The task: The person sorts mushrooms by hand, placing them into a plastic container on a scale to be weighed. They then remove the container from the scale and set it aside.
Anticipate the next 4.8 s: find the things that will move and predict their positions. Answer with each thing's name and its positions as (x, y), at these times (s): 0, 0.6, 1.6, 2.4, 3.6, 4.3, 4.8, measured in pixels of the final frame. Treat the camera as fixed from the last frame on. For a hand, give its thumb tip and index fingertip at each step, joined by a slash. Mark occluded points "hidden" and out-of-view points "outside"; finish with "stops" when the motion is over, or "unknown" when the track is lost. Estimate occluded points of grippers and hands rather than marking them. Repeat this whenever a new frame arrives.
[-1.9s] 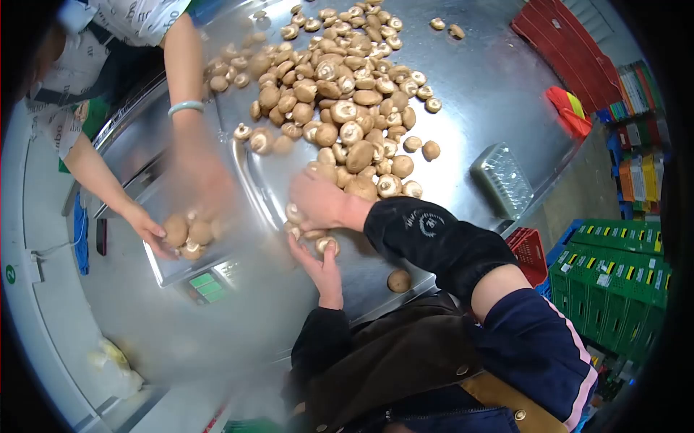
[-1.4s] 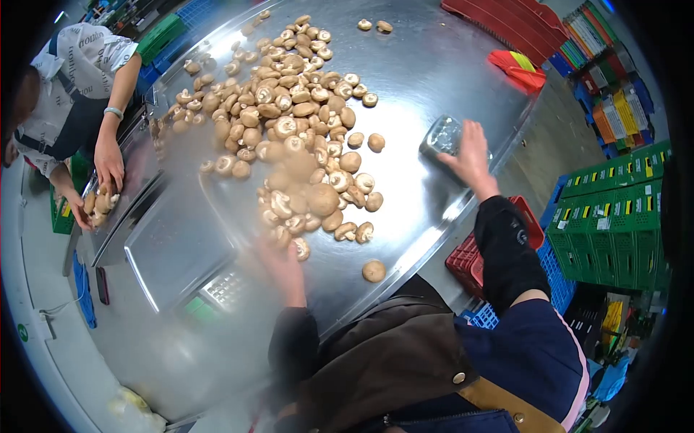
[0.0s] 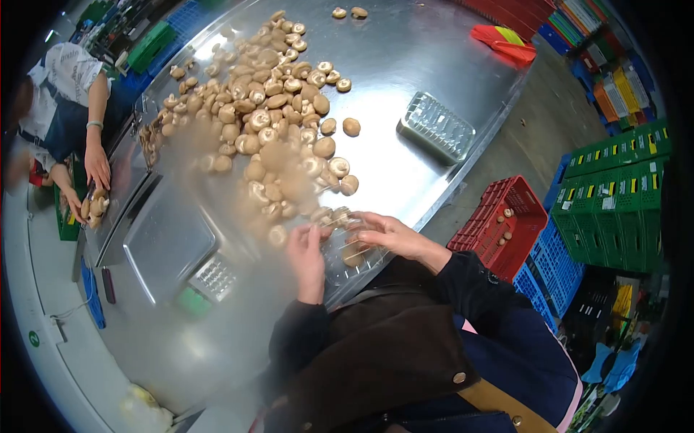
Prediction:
clear plastic tray: (347, 254) (297, 197) (286, 193) (163, 243) (159, 255) (166, 245) (165, 244)
small tan mushroom: hidden hidden hidden hidden hidden (162, 240) (197, 186)
left hand: (316, 226)/(317, 226) (259, 195)/(242, 189) (247, 217)/(241, 202) (134, 265)/(145, 252) (134, 264)/(132, 250) (157, 254)/(147, 242) (145, 260)/(136, 249)
right hand: (361, 232)/(348, 220) (343, 154)/(334, 155) (330, 160)/(319, 164) (183, 241)/(187, 231) (154, 238)/(146, 228) (185, 252)/(169, 245) (208, 193)/(197, 178)

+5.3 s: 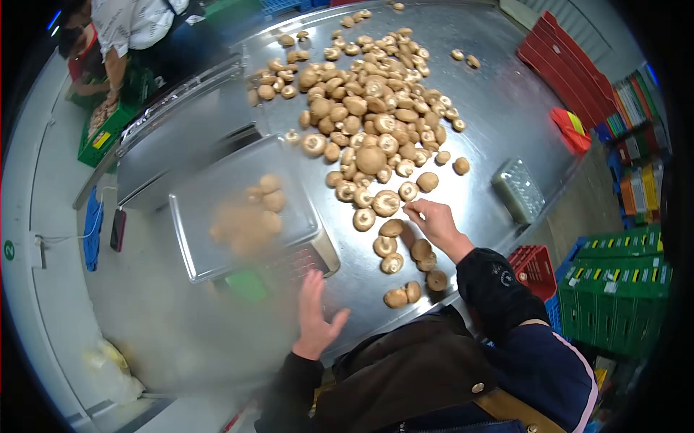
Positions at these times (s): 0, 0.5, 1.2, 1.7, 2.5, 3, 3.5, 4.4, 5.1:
clear plastic tray: (522, 189) (522, 189) (519, 182) (517, 182) (438, 287) (401, 237) (374, 213) (380, 244) (369, 238)
round brown mushroom: (436, 280) (429, 279) (408, 240) (408, 240) (408, 240) (408, 240) hidden hidden hidden
left hand: (345, 310)/(320, 279) (410, 299)/(405, 265) (408, 270)/(385, 239) (412, 285)/(389, 258) (431, 264)/(422, 254) (400, 241)/(360, 212) (396, 227)/(375, 206) (369, 258)/(375, 244) (349, 255)/(360, 239)
right hand: (407, 214)/(408, 211) (432, 292)/(438, 254) (520, 204)/(539, 180) (519, 205)/(536, 183) (463, 264)/(456, 247) (441, 220)/(444, 204) (407, 205)/(392, 204) (425, 226)/(404, 221) (421, 212)/(424, 187)

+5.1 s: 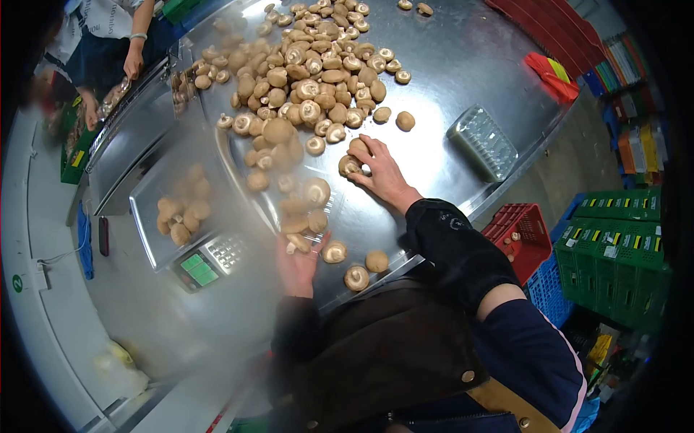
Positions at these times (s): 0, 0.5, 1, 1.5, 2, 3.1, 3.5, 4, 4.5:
clear plastic tray: (304, 211) (309, 214) (310, 218) (299, 221) (307, 226) (294, 234) (300, 232) (282, 244) (208, 226)
mushroom with white stem: (357, 278) (357, 278) (357, 278) (357, 278) (357, 278) (352, 278) (324, 235) (300, 235) (214, 218)
mushroom with pale underside: (334, 252) (334, 252) (334, 252) (329, 259) (319, 189) hidden hidden hidden hidden
pair of brown mushrooms: (355, 158) (341, 195) hidden hidden hidden hidden hidden hidden hidden
left hand: (277, 231)/(290, 213) (278, 233)/(294, 213) (278, 232)/(296, 216) (267, 246)/(280, 225) (268, 250)/(288, 229) (267, 263)/(277, 239) (265, 264)/(278, 238) (240, 264)/(261, 242) (162, 249)/(175, 233)
right hand: (353, 178)/(351, 151) (339, 217)/(338, 187) (321, 253)/(305, 228) (332, 270)/(333, 253) (326, 204)/(321, 176) (354, 282)/(355, 265) (328, 246)/(323, 208) (301, 243)/(302, 198) (209, 220)/(220, 180)

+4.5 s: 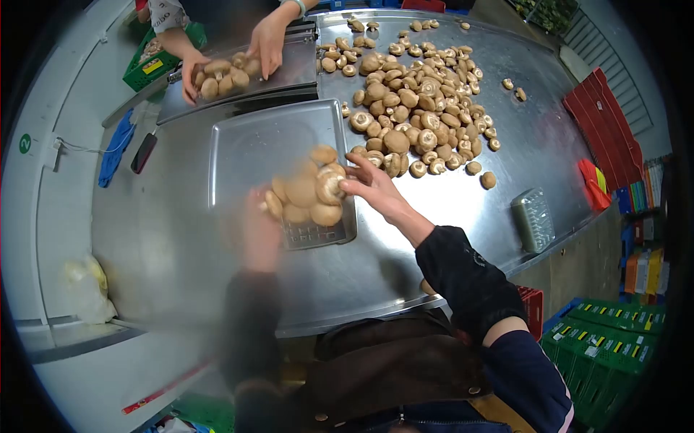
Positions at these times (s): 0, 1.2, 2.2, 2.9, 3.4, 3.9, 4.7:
clear plastic tray: (307, 192) (289, 161) (277, 157) (277, 157) (277, 157) (277, 157) (282, 151)
mushroom with white stem: (332, 186) hidden (299, 164) (313, 258) (346, 266) (358, 253) (374, 235)
round brown mushroom: (427, 286) hidden hidden hidden (430, 282) (403, 219) (404, 222)
left hand: (252, 189)/(272, 182) (290, 195)/(282, 138) (231, 167)/(226, 153) (306, 239)/(320, 238) (341, 252)/(349, 250) (393, 241)/(393, 218) (300, 151)/(290, 132)
right hand: (341, 184)/(349, 156) (310, 184)/(295, 132) (304, 181)/(303, 144) (316, 262)/(303, 239) (426, 285)/(427, 263) (398, 217)/(405, 200) (361, 220)/(364, 199)

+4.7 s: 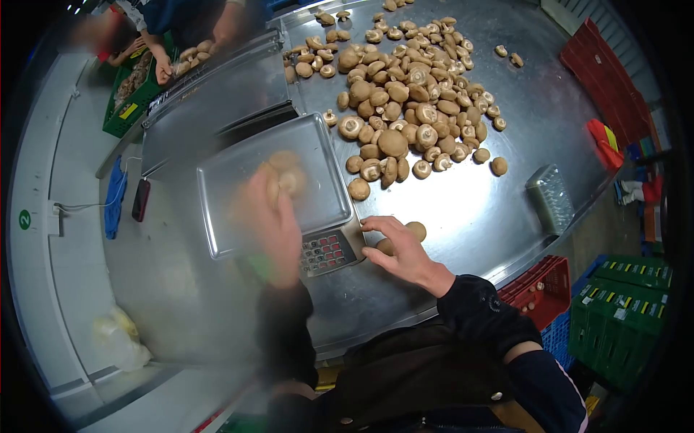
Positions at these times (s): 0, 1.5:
clear plastic tray: (269, 189) (310, 199)
left hand: (285, 193)/(269, 175) (467, 263)/(465, 246)
right hand: (366, 253)/(366, 229) (554, 213)/(571, 190)

